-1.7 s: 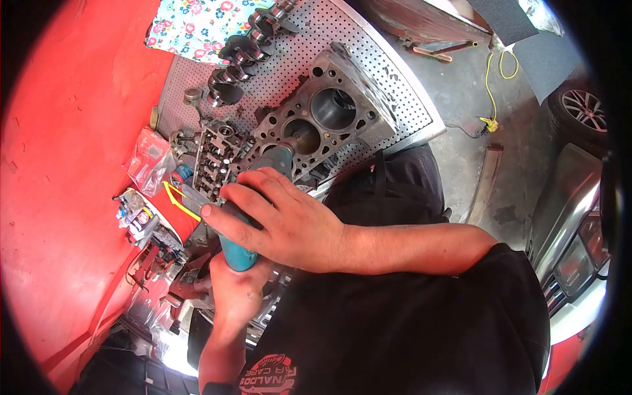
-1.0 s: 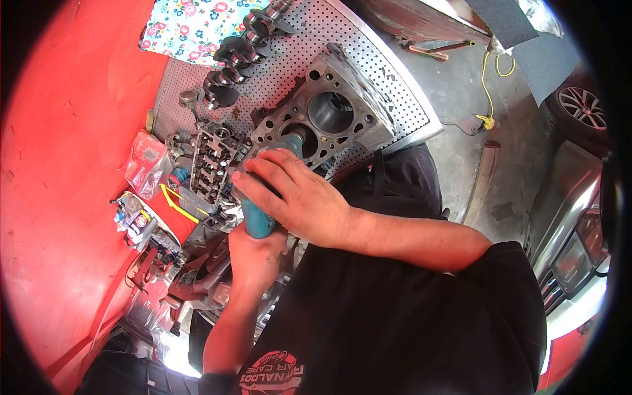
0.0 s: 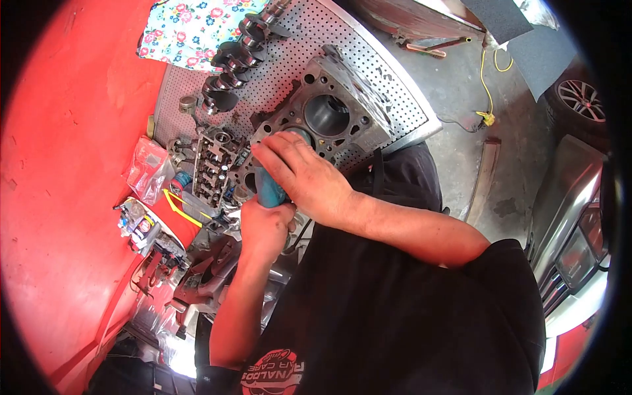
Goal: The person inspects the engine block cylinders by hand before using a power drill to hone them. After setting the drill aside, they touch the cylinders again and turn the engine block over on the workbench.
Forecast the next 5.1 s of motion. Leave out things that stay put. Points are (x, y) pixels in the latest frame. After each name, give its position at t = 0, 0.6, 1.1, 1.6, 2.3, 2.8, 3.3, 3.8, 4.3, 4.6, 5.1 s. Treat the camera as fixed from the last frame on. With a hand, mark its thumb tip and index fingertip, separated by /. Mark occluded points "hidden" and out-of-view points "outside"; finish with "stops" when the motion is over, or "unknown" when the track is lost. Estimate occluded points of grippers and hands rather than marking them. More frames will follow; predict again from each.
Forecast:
teal power drill with honing attachment: (273, 175) (248, 227) (240, 247) (249, 224) (265, 194) (272, 179) (273, 172) (261, 206) (242, 238) (241, 238) (257, 203)
left hand: (288, 207)/(290, 205) (270, 262)/(270, 258) (260, 285)/(262, 273) (271, 260)/(273, 256) (282, 229)/(283, 230) (287, 213)/(288, 214) (287, 207)/(288, 208) (277, 244)/(279, 243) (263, 275)/(265, 268) (262, 277)/(263, 268) (276, 240)/(275, 240)
right hand: (272, 207)/(255, 148) (251, 244)/(214, 222) (246, 256)/(202, 244) (256, 231)/(222, 209) (272, 200)/(247, 172) (280, 185)/(261, 154) (280, 181)/(264, 145) (270, 212)/(243, 189) (249, 246)/(215, 231) (245, 246)/(216, 229) (265, 208)/(237, 183)

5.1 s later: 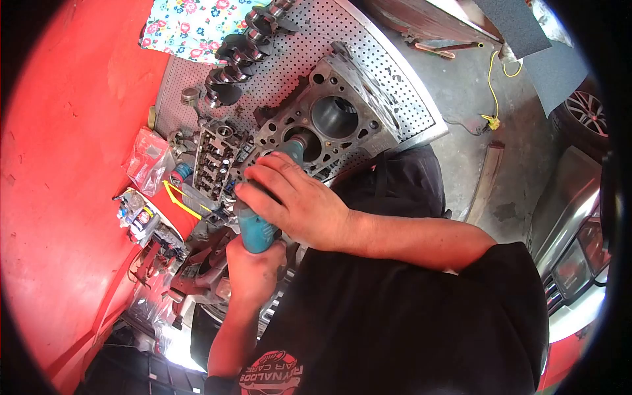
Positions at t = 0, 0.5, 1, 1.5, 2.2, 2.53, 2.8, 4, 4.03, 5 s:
teal power drill with honing attachment: (261, 206) (272, 186) (278, 176) (271, 196) (247, 249) (248, 239) (255, 224) (278, 174) (278, 175) (246, 246)
left hand: (278, 243)/(278, 243) (288, 219)/(288, 221) (291, 209)/(292, 210) (286, 232)/(288, 234) (266, 286)/(266, 274) (268, 279)/(269, 270) (278, 260)/(278, 256) (291, 207)/(291, 210) (290, 209)/(291, 212) (267, 285)/(265, 270)
right hand: (269, 212)/(241, 188) (281, 188)/(261, 161) (287, 179)/(269, 147) (275, 207)/(257, 174) (251, 256)/(217, 248) (253, 247)/(221, 235) (261, 232)/(234, 211) (286, 178)/(271, 145) (285, 179)/(270, 147) (250, 255)/(218, 244)

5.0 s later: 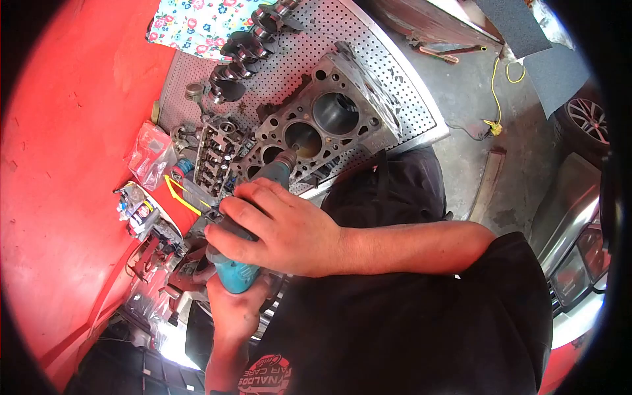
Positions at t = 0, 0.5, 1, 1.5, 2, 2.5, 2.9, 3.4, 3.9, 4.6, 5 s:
teal power drill with honing attachment: (243, 237) (254, 213) (271, 187) (280, 170) (280, 170) (262, 203) (244, 237) (254, 216) (268, 185) (280, 172) (269, 190)
left hand: (263, 278)/(261, 263) (276, 251)/(274, 245) (288, 222)/(287, 223) (291, 203)/(289, 205) (292, 204)/(291, 203) (278, 240)/(276, 238) (264, 270)/(259, 250) (273, 251)/(270, 248) (283, 219)/(278, 215) (292, 202)/(288, 200) (283, 226)/(282, 225)
right hand: (246, 245)/(214, 231) (261, 218)/(234, 197) (279, 191)/(261, 163) (291, 172)/(276, 140) (292, 171)/(277, 140) (268, 208)/(246, 182) (249, 238)/(218, 226) (258, 222)/(234, 200) (275, 186)/(254, 155) (290, 172)/(275, 137) (279, 195)/(262, 165)

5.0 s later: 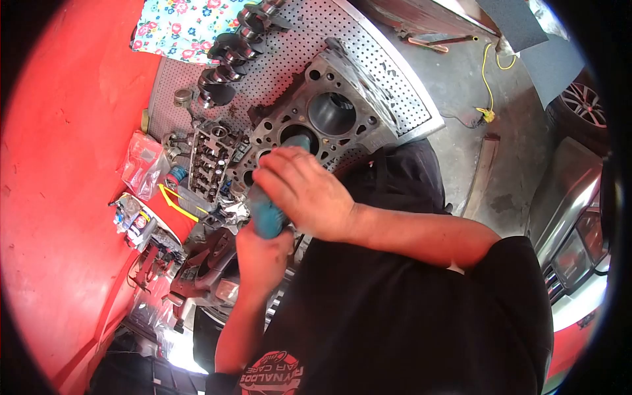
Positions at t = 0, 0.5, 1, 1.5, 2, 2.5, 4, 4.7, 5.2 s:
teal power drill with honing attachment: (269, 197) (250, 243) (257, 230) (269, 197) (277, 180) (277, 180) (266, 212) (277, 182) (276, 180)
left hand: (286, 232)/(284, 231) (274, 279)/(257, 249) (277, 267)/(273, 263) (287, 230)/(284, 229) (289, 212)/(294, 216) (291, 212)/(291, 214) (287, 246)/(286, 243) (291, 217)/(294, 219) (292, 215)/(292, 216)
right hand: (279, 202)/(260, 173) (252, 254)/(224, 243) (259, 238)/(233, 224) (276, 200)/(253, 173) (289, 183)/(268, 150) (287, 182)/(269, 153) (275, 216)/(250, 195) (287, 183)/(265, 153) (287, 184)/(265, 153)

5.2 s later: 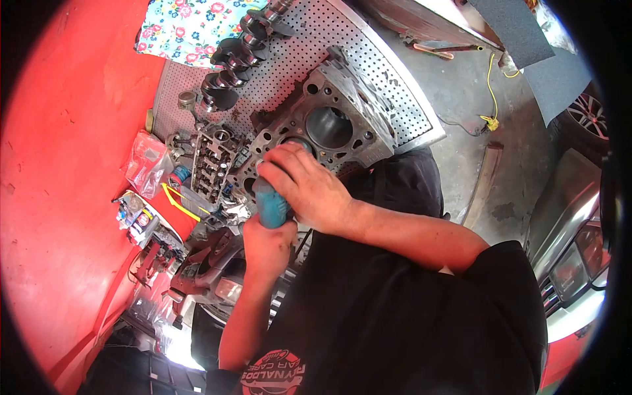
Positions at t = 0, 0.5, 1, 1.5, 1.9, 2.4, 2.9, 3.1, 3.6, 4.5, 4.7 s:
teal power drill with honing attachment: (274, 192) (259, 242) (250, 262) (259, 239) (268, 216) (276, 196) (275, 191) (269, 212) (255, 254) (269, 214) (275, 200)
left hand: (288, 225)/(288, 225) (278, 278)/(276, 271) (276, 294)/(265, 270) (280, 273)/(276, 265) (286, 249)/(283, 246) (291, 225)/(288, 226) (290, 222)/(288, 224) (287, 243)/(285, 244) (277, 288)/(273, 278) (286, 244)/(282, 243) (291, 228)/(287, 228)
right hand: (284, 196)/(262, 167) (265, 249)/(237, 238) (254, 270)/(225, 267) (261, 248)/(234, 236) (274, 223)/(248, 202) (288, 200)/(264, 171) (283, 195)/(263, 165) (277, 216)/(255, 193) (257, 264)/(228, 256) (276, 220)/(250, 197) (282, 204)/(258, 178)

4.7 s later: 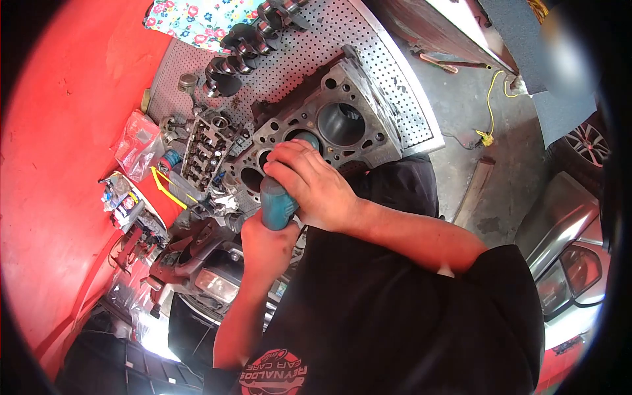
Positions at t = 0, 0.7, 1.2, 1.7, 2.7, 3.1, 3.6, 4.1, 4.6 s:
teal power drill with honing attachment: (278, 193) (260, 246) (235, 258) (238, 249) (276, 195) (273, 193) (277, 191) (282, 200) (285, 207)
left hand: (291, 222)/(286, 222) (281, 271)/(273, 261) (235, 280)/(244, 255) (234, 253)/(248, 243) (272, 197)/(281, 193) (269, 194)/(278, 189) (274, 193)/(279, 187) (269, 194)/(266, 185) (259, 183)/(260, 176)
right hand: (286, 197)/(267, 168) (261, 258)/(239, 251) (244, 287)/(232, 295) (255, 271)/(245, 277) (269, 176)/(306, 157) (276, 163)/(318, 150) (288, 185)/(303, 165) (361, 220)/(368, 207) (404, 206)/(422, 186)

